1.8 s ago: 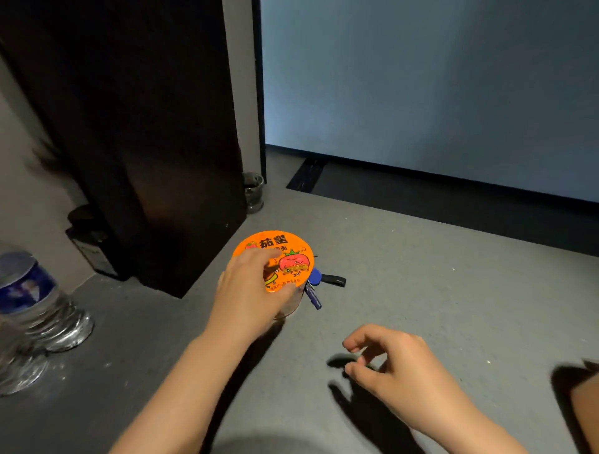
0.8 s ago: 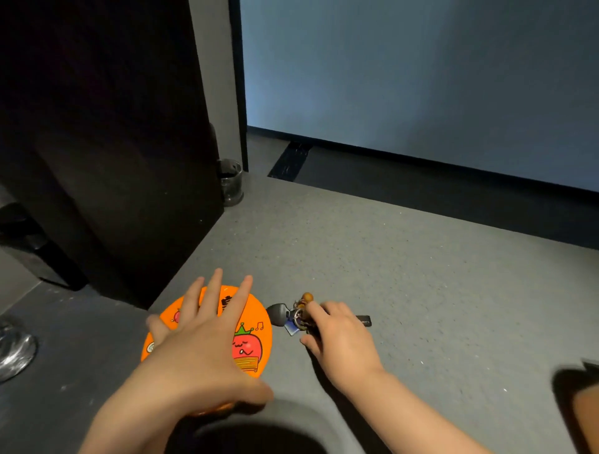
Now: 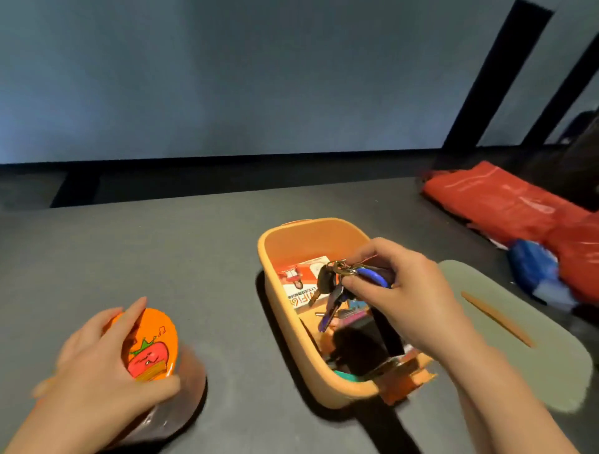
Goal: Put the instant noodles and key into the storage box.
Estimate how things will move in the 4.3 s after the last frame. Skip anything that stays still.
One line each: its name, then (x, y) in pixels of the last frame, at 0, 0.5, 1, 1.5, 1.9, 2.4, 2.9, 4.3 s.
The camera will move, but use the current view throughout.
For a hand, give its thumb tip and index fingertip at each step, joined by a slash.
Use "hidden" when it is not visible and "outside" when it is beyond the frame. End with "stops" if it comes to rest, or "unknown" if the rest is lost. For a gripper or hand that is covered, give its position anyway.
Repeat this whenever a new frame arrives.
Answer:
instant noodle cup with orange lid: (140, 370) (242, 252) (303, 239) (315, 274) (310, 250) (293, 236) (288, 225) (313, 261)
bunch of keys with blue fobs: (344, 285) (392, 316) (410, 335) (405, 333) (403, 334) (398, 336) stops
small orange and white WiFi carton: (306, 283) (306, 283) (306, 283) (306, 283) (306, 283) (303, 296) (308, 292) (375, 319)
left hand: (170, 398)/(155, 302) (321, 276)/(269, 175) (380, 259)/(333, 171) (374, 292)/(343, 230) (364, 259)/(330, 201) (351, 245)/(314, 182) (349, 232)/(310, 165) (358, 284)/(345, 226)
right hand: (340, 280)/(347, 267) (397, 324)/(388, 320) (402, 326)/(395, 321) (390, 315)/(385, 314) (379, 310)/(371, 306) (332, 290)/(309, 257) (337, 304)/(320, 258) (407, 295)/(396, 282)

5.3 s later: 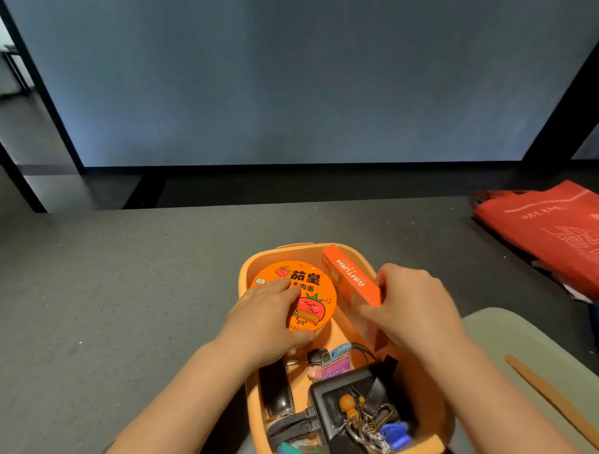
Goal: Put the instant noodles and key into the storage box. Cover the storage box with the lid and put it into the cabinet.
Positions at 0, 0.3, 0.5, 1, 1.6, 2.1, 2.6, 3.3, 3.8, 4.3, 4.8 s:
instant noodle cup with orange lid: (295, 300) (295, 299) (294, 300) (298, 304) (172, 361) stops
small orange and white WiFi carton: (356, 292) (336, 290) (338, 286) (344, 298) (204, 294) stops
orange storage box: (339, 358) (339, 358) (339, 358) (339, 358) (337, 368) (257, 357) (241, 362) (205, 367) (472, 346) stops
pale green lid with orange handle: (541, 384) (541, 384) (541, 384) (541, 384) (541, 384) (541, 384) (541, 384) (541, 384) (541, 384) (575, 420) (589, 390)
left hand: (317, 331)/(304, 274) (321, 323)/(303, 273) (321, 321)/(304, 272) (325, 327)/(310, 283) (300, 267)/(289, 236) (185, 299)/(170, 289) (192, 290)/(177, 264) (165, 337)/(141, 298) (345, 353)/(349, 308) (492, 368)/(480, 345) (490, 319)/(452, 300)
right hand: (358, 301)/(377, 290) (345, 306)/(348, 286) (339, 302)/(347, 278) (352, 326)/(357, 297) (358, 443)/(364, 406) (355, 351)/(337, 310) (324, 364)/(373, 321) (349, 299)/(341, 286) (447, 383)/(445, 360) outside outside

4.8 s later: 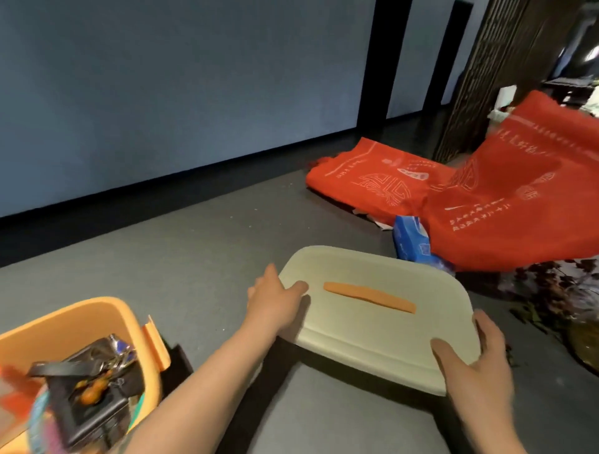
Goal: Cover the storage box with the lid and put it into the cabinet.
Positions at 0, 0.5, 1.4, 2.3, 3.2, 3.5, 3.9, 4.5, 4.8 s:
orange storage box: (75, 384) (75, 384) outside outside outside stops
pale green lid with orange handle: (373, 309) (95, 333) outside outside outside outside outside outside outside
left hand: (302, 282)/(278, 275) outside outside outside outside (41, 419)/(47, 356) outside outside outside
right hand: (433, 340)/(473, 308) (241, 307)/(269, 246) (127, 362)/(147, 320) (124, 368)/(148, 319) (112, 368)/(144, 329) (110, 370)/(134, 328) (80, 389)/(87, 340) outside outside

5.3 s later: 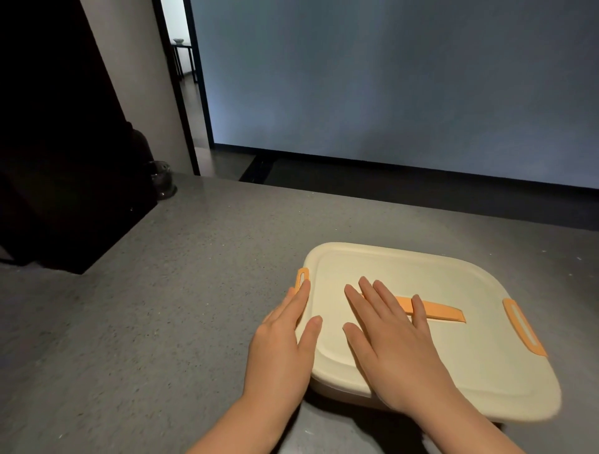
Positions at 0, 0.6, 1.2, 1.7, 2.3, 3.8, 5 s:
orange storage box: (412, 370) (412, 370) (412, 370) (418, 379) (437, 415) hidden hidden
pale green lid with orange handle: (424, 324) (426, 324) (429, 324) (409, 322) (407, 343) hidden hidden
left hand: (320, 316)/(315, 274) (327, 310)/(316, 290) (327, 302)/(306, 267) (331, 288)/(325, 265) (320, 336)/(293, 298) unknown
right hand: (349, 319)/(348, 278) (350, 318)/(350, 277) (351, 317)/(349, 278) (497, 332)/(515, 306) (490, 354)/(498, 320) unknown

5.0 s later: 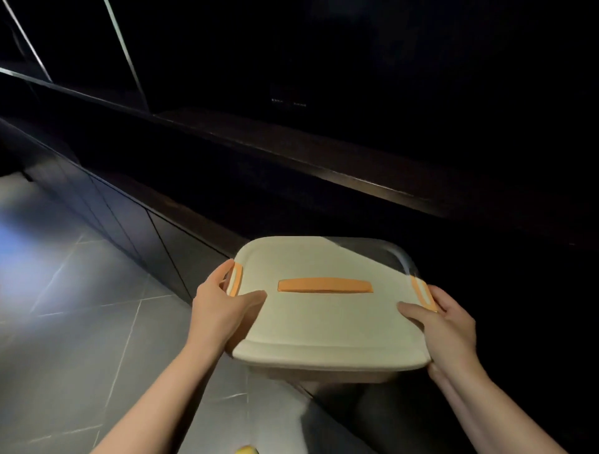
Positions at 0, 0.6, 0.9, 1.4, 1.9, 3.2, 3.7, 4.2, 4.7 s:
orange storage box: (326, 342) (302, 275) (298, 267) (304, 260) stops
pale green lid with orange handle: (326, 298) (314, 250) (310, 242) (313, 236) stops
dark cabinet door: (360, 417) (360, 417) (360, 417) (360, 417) (360, 417) (283, 320) (288, 336) (288, 373) (307, 407)
left hand: (265, 293)/(237, 258) (270, 225)/(260, 213) (263, 227)/(267, 219) (272, 245)/(282, 241) (265, 260)/(276, 240) (213, 285)/(228, 273) (218, 289)/(227, 291) (179, 357)/(188, 368) outside
right hand: (396, 306)/(413, 290) (351, 264)/(383, 258) (331, 259)/(337, 252) (297, 261)/(316, 254) (288, 284)/(304, 256) (217, 293)/(240, 265) (206, 299)/(222, 283) (174, 352)/(184, 353) outside

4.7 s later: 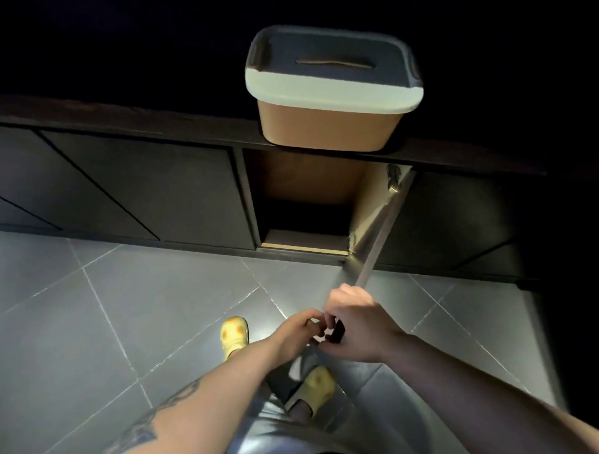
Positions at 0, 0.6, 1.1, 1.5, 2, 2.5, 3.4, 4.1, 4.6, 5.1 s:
orange storage box: (331, 110) (331, 110) (322, 112) (324, 115) (314, 138) (314, 161) (299, 276) (303, 247) (305, 241) (306, 231)
pale green lid with orange handle: (334, 68) (334, 68) (330, 70) (331, 77) (321, 100) (317, 131) (299, 259) (304, 228) (306, 227) (307, 216)
dark cabinet door: (374, 243) (398, 258) stops
left hand: (318, 329)/(326, 331) (320, 227)/(326, 226) (259, 73)/(252, 60) (271, 76)/(252, 63) (254, 87)/(239, 63) (256, 114)/(232, 74) (252, 271)/(252, 253) (280, 234)/(270, 222) (284, 239)/(275, 221) (287, 234)/(270, 226)
right hand: (319, 342)/(334, 328) (356, 255)/(354, 247) (370, 89)/(396, 76) (375, 84)/(418, 81) (376, 107)/(409, 111) (380, 143)/(396, 141) (341, 267)/(348, 264) (334, 237)/(338, 233) (332, 243)/(335, 234) (319, 241)/(318, 238)

